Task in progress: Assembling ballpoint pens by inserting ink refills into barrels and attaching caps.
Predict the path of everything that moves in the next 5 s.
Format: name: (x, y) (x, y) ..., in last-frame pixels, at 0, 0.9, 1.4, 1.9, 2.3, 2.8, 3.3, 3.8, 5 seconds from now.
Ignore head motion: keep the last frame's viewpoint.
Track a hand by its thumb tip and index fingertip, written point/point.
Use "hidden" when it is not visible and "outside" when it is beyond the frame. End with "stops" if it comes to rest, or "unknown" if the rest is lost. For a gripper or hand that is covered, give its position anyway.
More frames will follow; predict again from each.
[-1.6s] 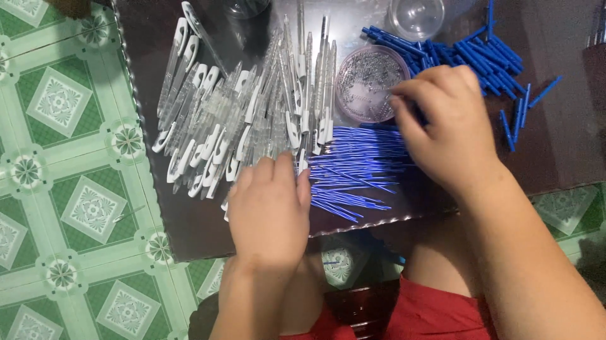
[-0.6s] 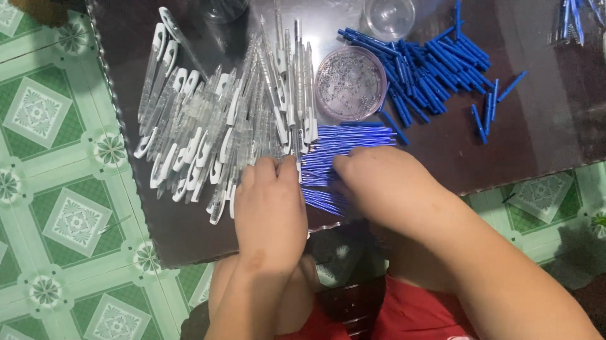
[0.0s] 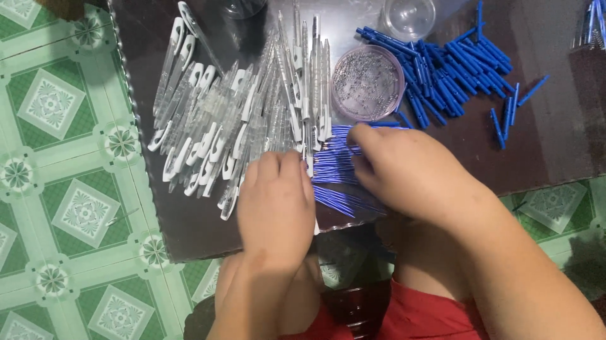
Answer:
clear pen barrel with white clip: hidden (309, 178) (340, 142) (349, 184) (339, 186) (340, 188) (332, 192) (332, 188) (327, 184)
thin blue ink refill: (352, 144) (382, 68) (376, 51) (371, 70) (392, 58) (364, 102) (402, 95) (425, 93) (417, 97)
left hand: (300, 167)/(295, 163) (315, 224)/(341, 220) (322, 154)/(331, 125) (355, 148)/(374, 131) (341, 142)/(369, 134) (353, 152)/(369, 150) (350, 150)/(364, 155) (345, 148)/(358, 154) (344, 146)/(356, 149)
right hand: (360, 163)/(360, 147) (362, 102)/(376, 105) (368, 91)/(376, 86) (369, 103)/(367, 93) (382, 82)/(379, 72) (366, 138)/(362, 126) (405, 122)/(392, 77) (416, 93)/(390, 105) (411, 99)/(383, 112)

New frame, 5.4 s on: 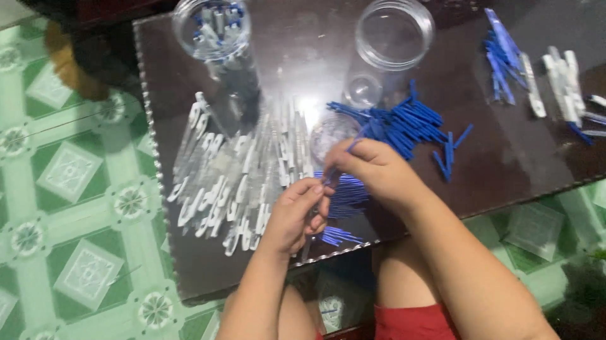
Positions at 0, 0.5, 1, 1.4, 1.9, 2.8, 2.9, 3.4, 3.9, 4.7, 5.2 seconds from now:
clear pen barrel with white clip: (315, 219) (316, 217) (314, 217) (314, 214) (319, 219) (324, 228) (326, 228) (325, 229) (325, 225) (321, 224) (385, 48)
thin blue ink refill: (343, 159) (324, 173) hidden hidden hidden hidden hidden hidden hidden hidden hidden
blue pen plunger cap: hidden hidden hidden hidden (421, 127) (354, 193) (351, 197) (342, 195) (340, 195) (330, 188) hidden
left hand: (319, 186)/(329, 188) (321, 185)/(327, 180) (310, 188)/(319, 174) (313, 185)/(321, 178) (326, 194)/(336, 182) (345, 207)/(349, 205) (348, 208)/(351, 211) (337, 200)/(339, 208) (336, 196)/(340, 203) (329, 187)/(337, 195) (331, 192)/(346, 190)
right hand: (334, 156)/(329, 166) (321, 176)/(313, 146) (423, 119)/(420, 110) (427, 129)/(423, 129) (420, 125)/(423, 121) (363, 190)/(348, 191) (355, 198)/(339, 189) (350, 195)/(335, 194) (344, 193)/(340, 193) (333, 188)/(328, 183) (404, 46)/(418, 41)

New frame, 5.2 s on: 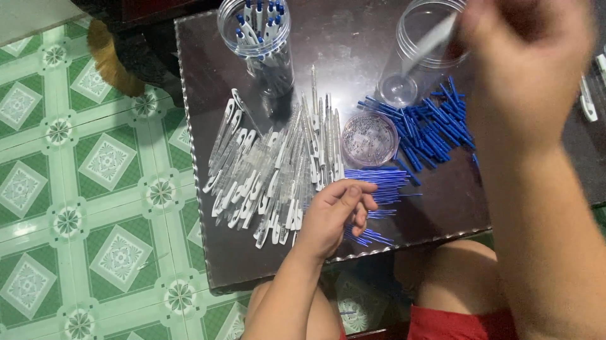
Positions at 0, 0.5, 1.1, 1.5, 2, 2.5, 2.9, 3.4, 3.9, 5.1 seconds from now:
clear pen barrel with white clip: hidden hidden hidden hidden hidden (313, 149) (326, 194) (345, 210) (339, 208) (337, 217)
left hand: (360, 190)/(376, 189) (363, 194)/(376, 195) (330, 189)/(331, 176) (320, 182)/(313, 172) (324, 175)/(322, 160) (313, 171)/(313, 157) (329, 190)/(326, 179) (349, 177)/(349, 165) (340, 177)/(343, 170) (332, 181)/(337, 172)

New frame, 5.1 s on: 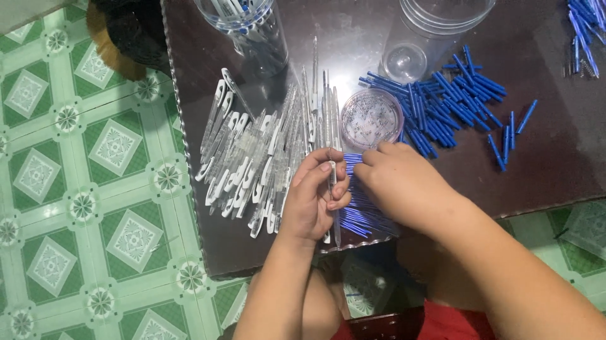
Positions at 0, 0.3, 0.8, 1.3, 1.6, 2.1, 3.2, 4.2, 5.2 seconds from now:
clear pen barrel with white clip: (335, 203) (334, 201) (330, 200) (337, 205) (336, 206) (339, 204) (337, 205) (342, 214) (353, 225)
thin blue ink refill: hidden (354, 165) (380, 151) (402, 119) (384, 149) (397, 124) (358, 163) (351, 185) hidden
blue pen plunger cap: hidden hidden hidden hidden hidden hidden hidden (403, 156) (391, 188)
left hand: (331, 165)/(337, 155) (326, 163)/(337, 158) (326, 167)/(334, 162) (338, 176)/(346, 177) (338, 177)/(347, 177) (341, 178)/(350, 179) (350, 185)/(352, 169) (352, 188)/(360, 188) (378, 203)/(377, 210)
right hand: (366, 182)/(366, 180) (368, 180)/(363, 179) (386, 158)/(371, 139) (375, 141)/(362, 146) (387, 142)/(379, 89) (378, 141)/(362, 156) (356, 185)/(336, 163) (428, 153)/(411, 146) (410, 176)/(393, 176)

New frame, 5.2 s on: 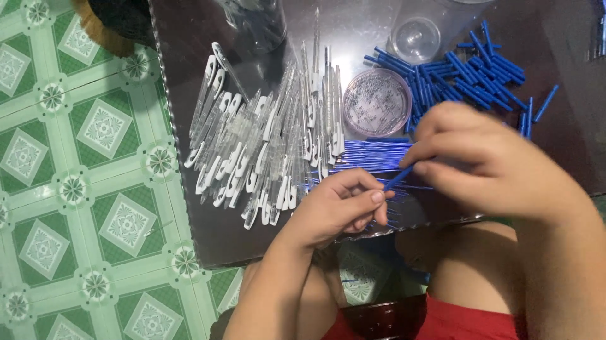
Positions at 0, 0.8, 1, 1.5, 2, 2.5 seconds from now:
clear pen barrel with white clip: (355, 217) (355, 214) (353, 214) (354, 219) (344, 223) (361, 186)
thin blue ink refill: hidden (351, 222) (347, 223) (350, 227) (340, 232) hidden
blue pen plunger cap: (399, 178) (379, 178) (373, 179) (374, 180) (381, 168) (388, 156)
left hand: (383, 194)/(381, 200) (369, 180)/(374, 153) (368, 181)/(371, 155) (368, 183)/(366, 158) (362, 184)/(364, 160) (370, 188)/(389, 184)
right hand: (421, 166)/(401, 164) (394, 176)/(374, 169) (383, 178)/(365, 176) (380, 175)/(371, 187) (387, 173)/(381, 194) (407, 150)/(390, 155)

